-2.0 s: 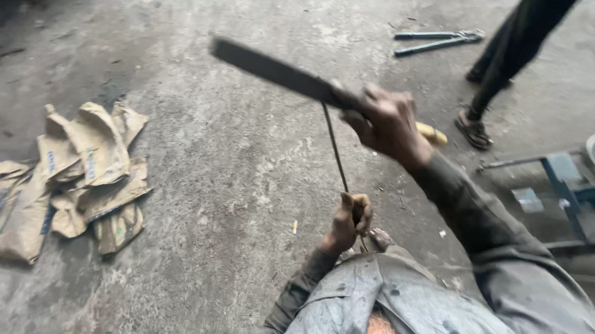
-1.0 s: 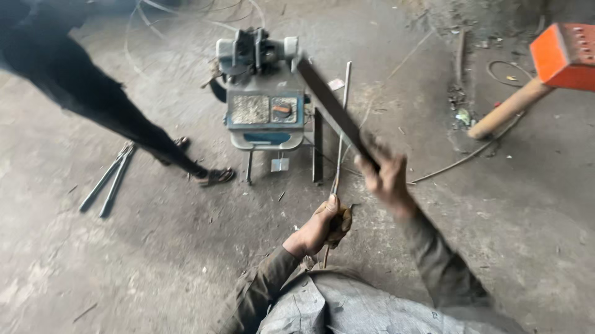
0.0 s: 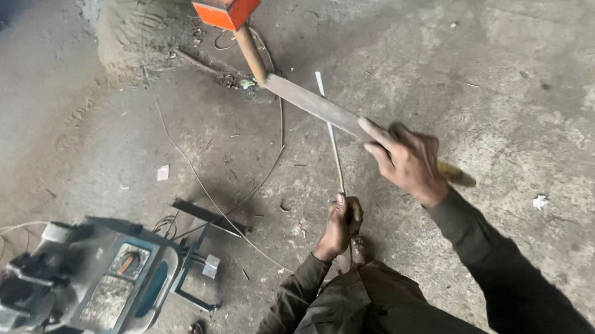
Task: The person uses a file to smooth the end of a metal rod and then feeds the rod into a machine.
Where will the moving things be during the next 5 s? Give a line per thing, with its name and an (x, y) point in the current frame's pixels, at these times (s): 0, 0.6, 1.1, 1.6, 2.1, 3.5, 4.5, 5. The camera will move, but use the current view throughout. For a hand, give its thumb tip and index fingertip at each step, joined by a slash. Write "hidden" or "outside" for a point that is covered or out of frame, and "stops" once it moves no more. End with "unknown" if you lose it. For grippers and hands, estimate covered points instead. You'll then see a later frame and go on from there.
flat metal file with yellow handle: (358, 127) (352, 96) (281, 186) (260, 217) (199, 308) outside outside outside
long thin metal rod: (341, 188) (357, 184) (310, 224) (290, 247) (288, 287) outside outside outside
left hand: (337, 199)/(356, 225) (355, 191)/(376, 214) (310, 229)/(344, 243) (287, 249)/(324, 248) (289, 298)/(322, 276) outside outside outside
right hand: (366, 149)/(364, 121) (373, 117)/(367, 93) (281, 188)/(262, 174) (268, 224)/(242, 223) (218, 300)/(189, 316) outside outside outside

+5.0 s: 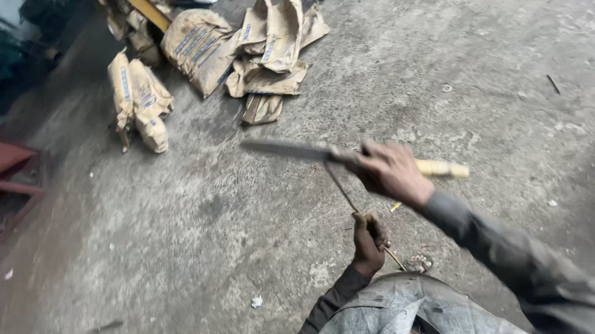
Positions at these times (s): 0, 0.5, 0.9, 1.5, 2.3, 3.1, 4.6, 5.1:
flat metal file with yellow handle: (351, 158) (372, 189) (356, 192) (330, 176) (396, 178) outside hidden hidden
long thin metal rod: (356, 211) (354, 210) (356, 218) (361, 211) (391, 223) outside outside hidden
left hand: (353, 213)/(375, 230) (351, 213)/(379, 234) (355, 221)/(386, 243) (359, 216)/(394, 238) (384, 224)/(406, 252) outside outside unknown
right hand: (356, 166)/(337, 154) (364, 196)/(346, 184) (361, 204)/(341, 190) (340, 186)/(321, 176) (395, 178)/(372, 165) outside outside unknown

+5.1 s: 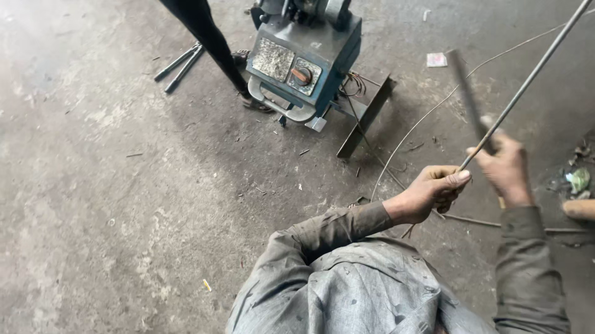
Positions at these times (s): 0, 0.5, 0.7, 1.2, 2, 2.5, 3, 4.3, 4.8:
flat metal file with yellow handle: (478, 125) (326, 57) (310, 50) (310, 64) stops
long thin metal rod: (467, 162) (457, 107) (430, 90) (421, 41) (450, 93) (477, 116) (374, 136) (471, 113) (463, 168)
left hand: (463, 173)/(455, 190) (450, 116)/(448, 131) (422, 103)/(424, 115) (418, 46)/(415, 59) (454, 56)/(462, 25) (476, 83)/(467, 76) (362, 135)/(347, 143) (471, 102)/(454, 86) (465, 165)/(451, 156)
right hand: (471, 152)/(486, 122) (335, 78)/(327, 62) (316, 65)/(308, 50) (368, 115)/(371, 107) (446, 196)/(439, 195) (521, 211)/(523, 220) (489, 145)/(493, 147) (480, 194)/(479, 202) unknown

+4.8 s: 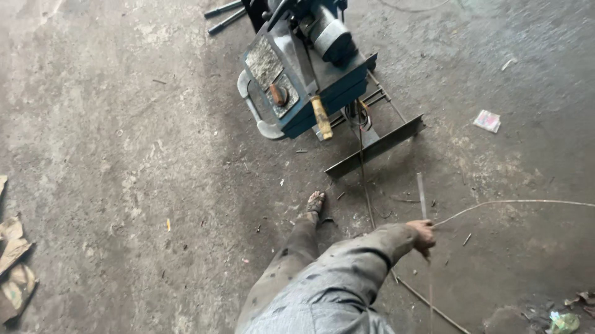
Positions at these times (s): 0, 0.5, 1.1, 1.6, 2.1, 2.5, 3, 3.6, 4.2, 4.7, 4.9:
long thin metal rod: (430, 269) (412, 256) (287, 231) (291, 202) (375, 157) (384, 128) (373, 99) stops
left hand: (432, 268)/(428, 248) (404, 248)/(395, 226) (259, 229)/(235, 237) (267, 187)/(249, 170) (364, 131)/(353, 116) (370, 99)/(353, 89) (362, 64)/(348, 54) (361, 61)/(347, 54) (358, 65)/(346, 55) (357, 70)/(350, 60) (360, 62)/(354, 52)

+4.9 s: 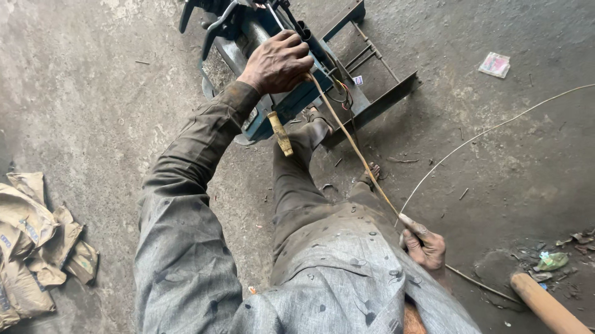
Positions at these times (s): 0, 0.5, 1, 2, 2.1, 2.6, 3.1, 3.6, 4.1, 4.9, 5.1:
long thin metal rod: (336, 115) (337, 113) (334, 117) (326, 110) (326, 108) (315, 104) (317, 104) (333, 90) (343, 82) (347, 85) (343, 99)
left hand: (312, 72)/(302, 62) (312, 77)/(298, 66) (308, 79)/(297, 64) (302, 70)/(292, 60) (298, 69)/(291, 59) (295, 67)/(282, 59) (288, 67)/(277, 57) (285, 72)/(280, 58) (282, 63)/(280, 53) (290, 51)/(292, 41) (284, 65)/(290, 47)
right hand: (404, 232)/(403, 216) (406, 229)/(407, 213) (402, 236)/(406, 223) (402, 230)/(403, 216) (400, 230)/(401, 217) (387, 217)/(386, 202) (377, 213)/(374, 188) (391, 212)/(385, 180) (397, 200)/(391, 170) (402, 191)/(393, 159) (404, 201)/(393, 170)

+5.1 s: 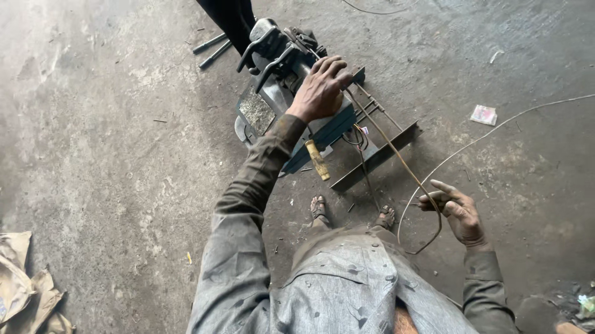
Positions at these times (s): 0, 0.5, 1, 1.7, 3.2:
long thin metal rod: (378, 128) (367, 134) stops
left hand: (341, 93)/(349, 79) (289, 220)/(288, 212) (226, 227)/(228, 227) (170, 228)/(172, 229) (145, 95)/(152, 99)
right hand: (450, 206)/(431, 183) (479, 202)/(480, 193) (87, 275)/(76, 262) (64, 184)/(56, 173) (197, 164)/(201, 165)

